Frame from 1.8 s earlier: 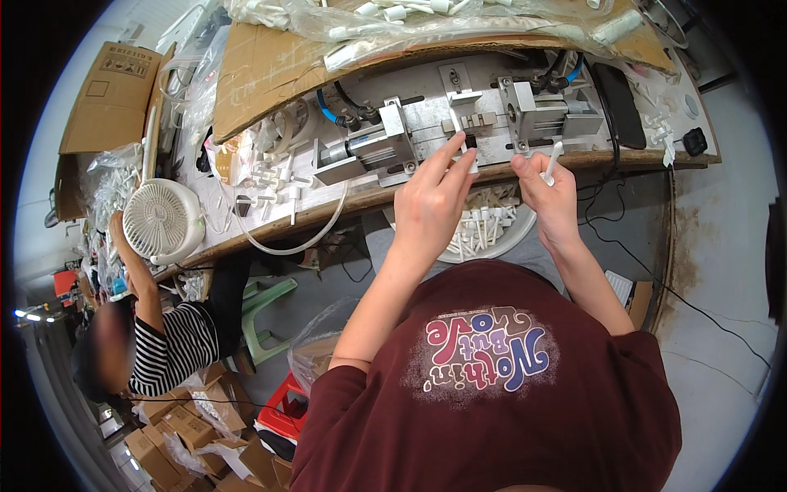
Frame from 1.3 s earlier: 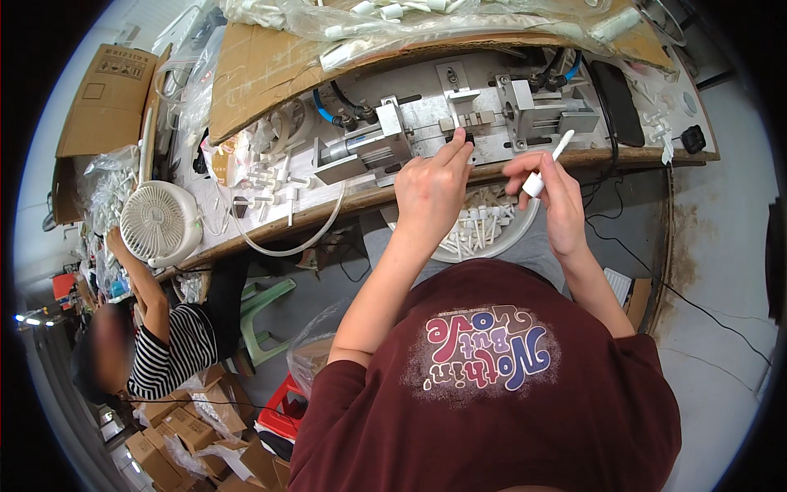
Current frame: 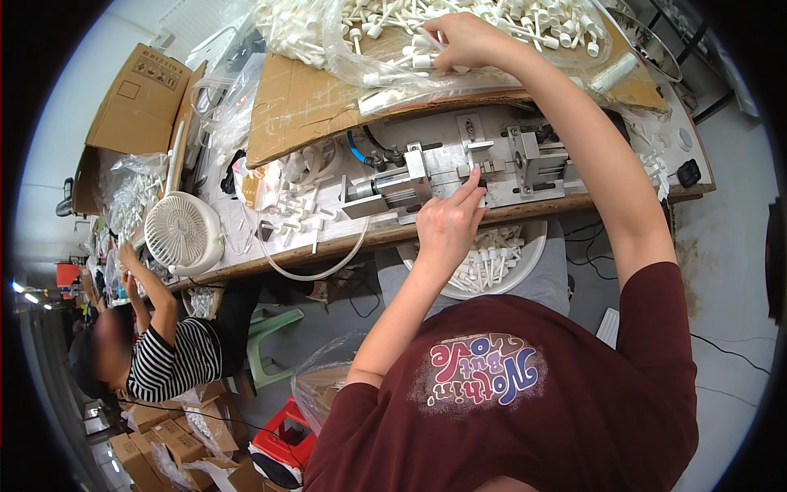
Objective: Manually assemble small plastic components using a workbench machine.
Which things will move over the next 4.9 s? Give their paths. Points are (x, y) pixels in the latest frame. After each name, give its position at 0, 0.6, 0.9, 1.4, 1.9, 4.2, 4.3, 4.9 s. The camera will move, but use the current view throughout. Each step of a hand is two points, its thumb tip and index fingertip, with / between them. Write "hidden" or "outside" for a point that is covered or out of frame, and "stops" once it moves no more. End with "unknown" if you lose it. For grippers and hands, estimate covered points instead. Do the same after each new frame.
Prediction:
white plastic nozzle tube: (473, 170) (473, 166) (483, 204) hidden hidden hidden hidden hidden
white plastic nozzle tube: hidden (478, 32) (493, 51) (489, 206) (471, 172) hidden hidden hidden
white plastic nozzle tube: hidden hidden (506, 31) (504, 224) (525, 201) (470, 173) (469, 173) (476, 185)
white plastic nozzle tube: hidden hidden (524, 15) (527, 186) (553, 202) (563, 189) (562, 189) (509, 189)
left hand: (481, 211)/(479, 194) (481, 209)/(479, 193) (490, 218)/(486, 194) (491, 208)/(485, 189) (485, 212)/(479, 197) (488, 214)/(479, 198) (487, 213)/(479, 198) (475, 144)/(461, 127)
right hand: (442, 65)/(437, 41) (468, 29)/(473, 26) (505, 29)/(494, 23) (508, 194)/(504, 194) (533, 202)/(532, 192) (574, 199)/(557, 169) (574, 201)/(557, 170) (515, 219)/(516, 199)

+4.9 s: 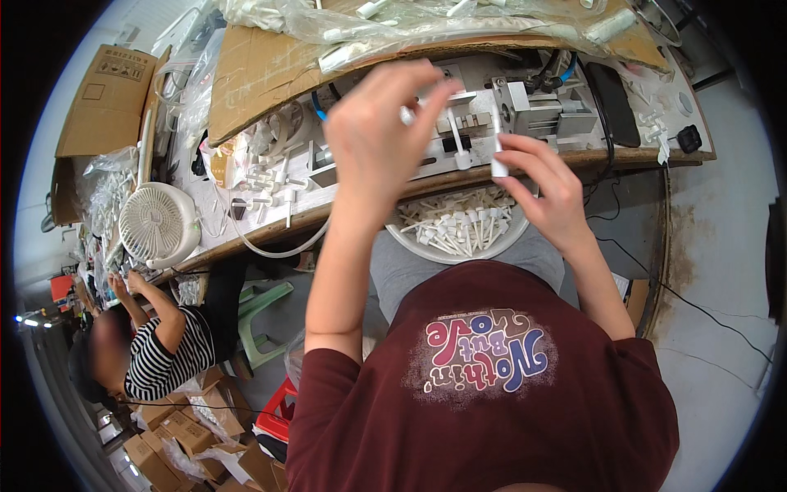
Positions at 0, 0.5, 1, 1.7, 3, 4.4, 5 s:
white plastic nozzle tube: (497, 145) (449, 117) (450, 123) (490, 145) hidden hidden hidden
white plastic nozzle tube: hidden hidden outside (436, 78) (445, 131) hidden hidden
white plastic nozzle tube: hidden hidden hidden hidden hidden (463, 144) (453, 124)
white plastic nozzle tube: hidden hidden hidden hidden hidden (513, 108) (545, 120)
white plastic nozzle tube: hidden hidden hidden hidden hidden (527, 124) (550, 136)
left hand: (453, 95)/(436, 76) (388, 22)/(391, 8) outside (449, 111)/(433, 92) (457, 173)/(454, 153) (466, 186)/(467, 163) (467, 169)/(461, 148)
right hand: (504, 178)/(505, 156) (472, 163)/(465, 154) (460, 173)/(460, 155) (494, 185)/(490, 159) outside (497, 127)/(492, 126) (523, 132)/(518, 133)

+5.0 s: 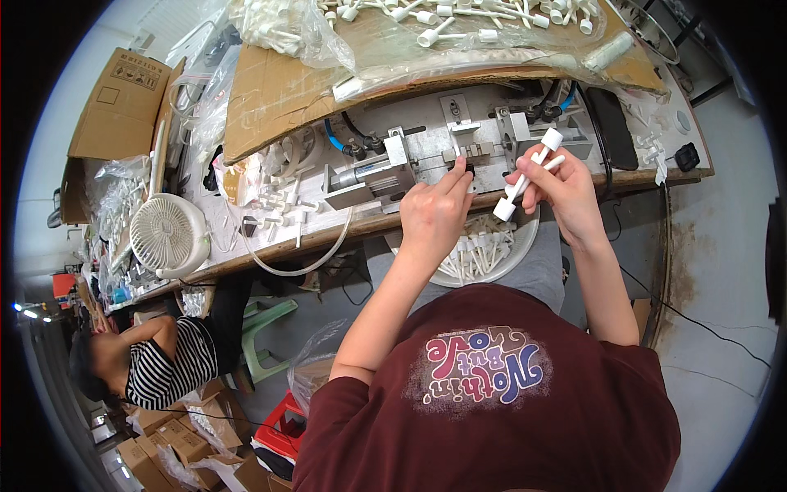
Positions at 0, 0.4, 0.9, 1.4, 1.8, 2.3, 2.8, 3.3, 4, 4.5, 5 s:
white plastic nozzle tube: (459, 153) (466, 167) hidden hidden hidden hidden hidden hidden hidden hidden hidden
white plastic nozzle tube: (512, 198) (488, 188) (458, 153) (463, 170) hidden hidden hidden hidden hidden hidden hidden
white plastic nozzle tube: (545, 149) (540, 146) (551, 167) (525, 173) (539, 171) (512, 185) (460, 152) (457, 148) hidden hidden hidden
white plastic nozzle tube: (550, 165) (547, 163) (560, 184) (501, 204) (458, 151) (461, 165) hidden hidden hidden hidden hidden
white plastic nozzle tube: hidden hidden hidden hidden hidden hidden hidden (446, 26) (484, 181) (456, 147) hidden
white plastic nozzle tube: hidden hidden hidden hidden hidden hidden hidden (462, 34) (496, 132) (536, 167) (483, 169)
left hand: (471, 195)/(467, 176) (489, 225)/(489, 198) (470, 195)/(470, 177) (495, 227)/(493, 196) (466, 197)/(468, 181) (501, 225)/(508, 195) (467, 201)/(469, 181) (470, 198)/(467, 176) (481, 216)/(481, 188) (468, 197)/(469, 179) (487, 211)/(487, 179)
right hand: (524, 161)/(520, 161) (521, 157)/(511, 153) (532, 176)/(533, 158) (522, 188)/(512, 168) (534, 174)/(531, 162) (505, 165)/(503, 175) (463, 19)/(442, 11) (475, 47)/(468, 38) (504, 178)/(488, 151) (546, 162)/(544, 149) (492, 120)/(489, 122)

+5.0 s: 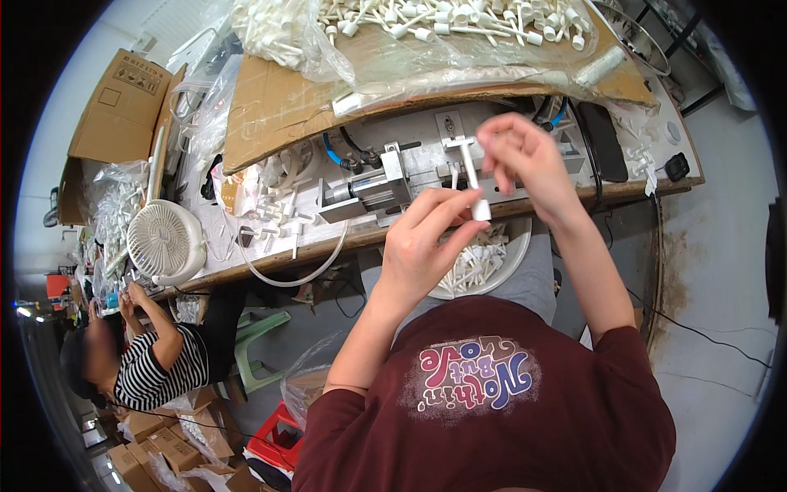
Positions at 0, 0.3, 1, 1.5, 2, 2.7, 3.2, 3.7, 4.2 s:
white plastic nozzle tube: (475, 184) (452, 168) (449, 162) (462, 199) (469, 232) hidden hidden hidden hidden
white plastic nozzle tube: hidden hidden hidden hidden hidden (456, 160) (449, 195) (450, 165) (452, 176)
white plastic nozzle tube: hidden hidden hidden hidden hidden (478, 193) (497, 217) (520, 211) (522, 202)
white plastic nozzle tube: hidden hidden hidden hidden hidden (470, 167) (479, 208) (515, 200) (512, 195)
left hand: (479, 225)/(479, 194) (462, 210)/(462, 193) (460, 212)/(459, 195) (469, 236)/(467, 217) (469, 276)/(473, 250) (471, 225)/(421, 168) (461, 232)/(460, 207) (458, 210)/(458, 193) (474, 224)/(468, 207)
right hand: (484, 136)/(481, 139) (457, 34)/outside (419, 67)/(426, 52) (446, 64)/(442, 52) (463, 41)/(460, 31) (477, 185)/(475, 175) (487, 220)/(479, 203) (522, 206)/(513, 184) (516, 194)/(509, 171)

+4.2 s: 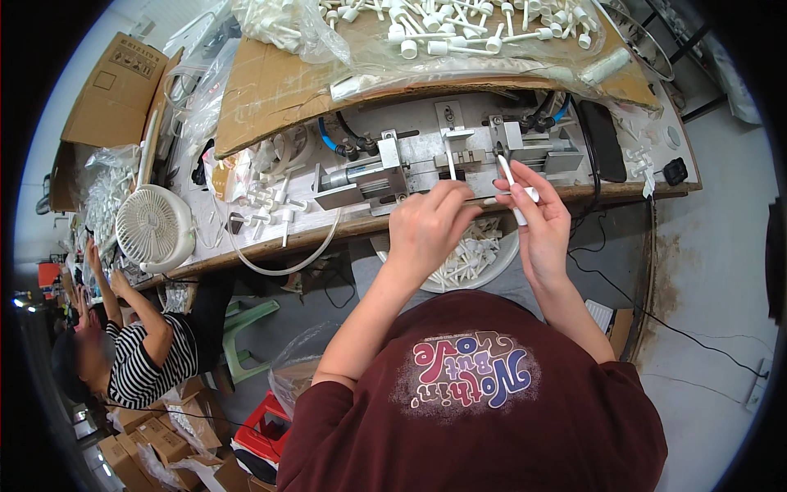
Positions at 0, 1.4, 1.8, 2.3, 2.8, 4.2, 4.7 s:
white plastic nozzle tube: (521, 196) (449, 152) (462, 255) hidden hidden hidden hidden
white plastic nozzle tube: (512, 188) (509, 168) (453, 176) (449, 155) hidden hidden hidden
white plastic nozzle tube: hidden hidden hidden hidden hidden (464, 220) (448, 181)
white plastic nozzle tube: hidden hidden hidden hidden hidden (498, 208) (530, 190)
white plastic nozzle tube: hidden hidden hidden hidden hidden (522, 193) (560, 199)
left hand: (471, 216)/(466, 198) (460, 202)/(460, 183) (462, 279)/(463, 261) (474, 271)/(471, 245) (473, 271)/(478, 227) (463, 224)/(468, 201) (455, 209)/(457, 184)
right hand: (516, 187)/(509, 163) (512, 192)/(509, 166) (467, 210)/(458, 193) (458, 198)/(455, 183) (457, 28)/outside (487, 213)/(481, 203) (520, 197)/(516, 181)

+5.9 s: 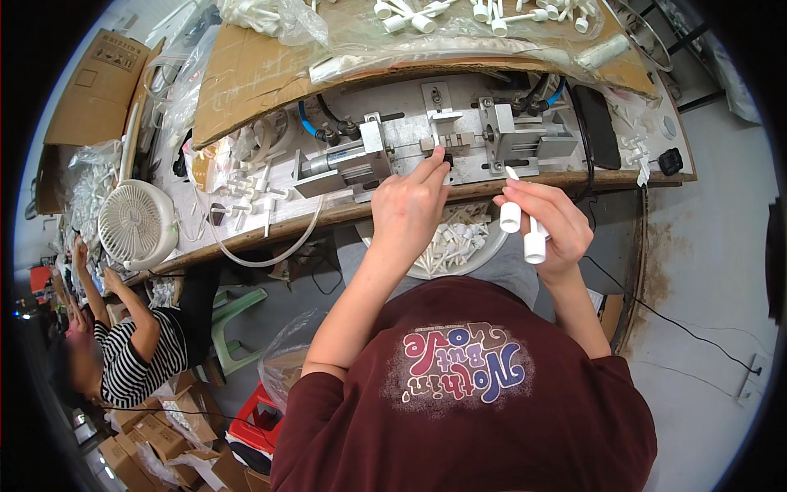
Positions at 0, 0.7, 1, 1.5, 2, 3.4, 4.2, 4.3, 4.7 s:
white plastic nozzle tube: (510, 210) (476, 211) (440, 168) (436, 137) (441, 154) hidden hidden hidden hidden
white plastic nozzle tube: (534, 240) (497, 243) (527, 222) (513, 224) (504, 224) (437, 137) (461, 254) (459, 249) hidden
white plastic nozzle tube: (526, 203) (497, 205) (527, 194) (520, 197) (520, 198) (495, 171) (437, 138) (437, 138) (444, 176)
left hand: (444, 187)/(447, 166) (468, 233)/(466, 203) (443, 200)/(446, 178) (443, 188)/(445, 169) (490, 259)/(496, 204) (446, 189)/(445, 168) (463, 270)/(465, 251) (462, 261)/(462, 241) (384, 247)/(370, 233)
right hand: (513, 203)/(512, 187) (489, 214)/(486, 190) (513, 187)/(516, 172) (504, 198)/(512, 177) (507, 203)/(508, 175) (480, 212)/(491, 186) (445, 188)/(443, 172) (446, 187)/(444, 170) (472, 249)/(457, 231)

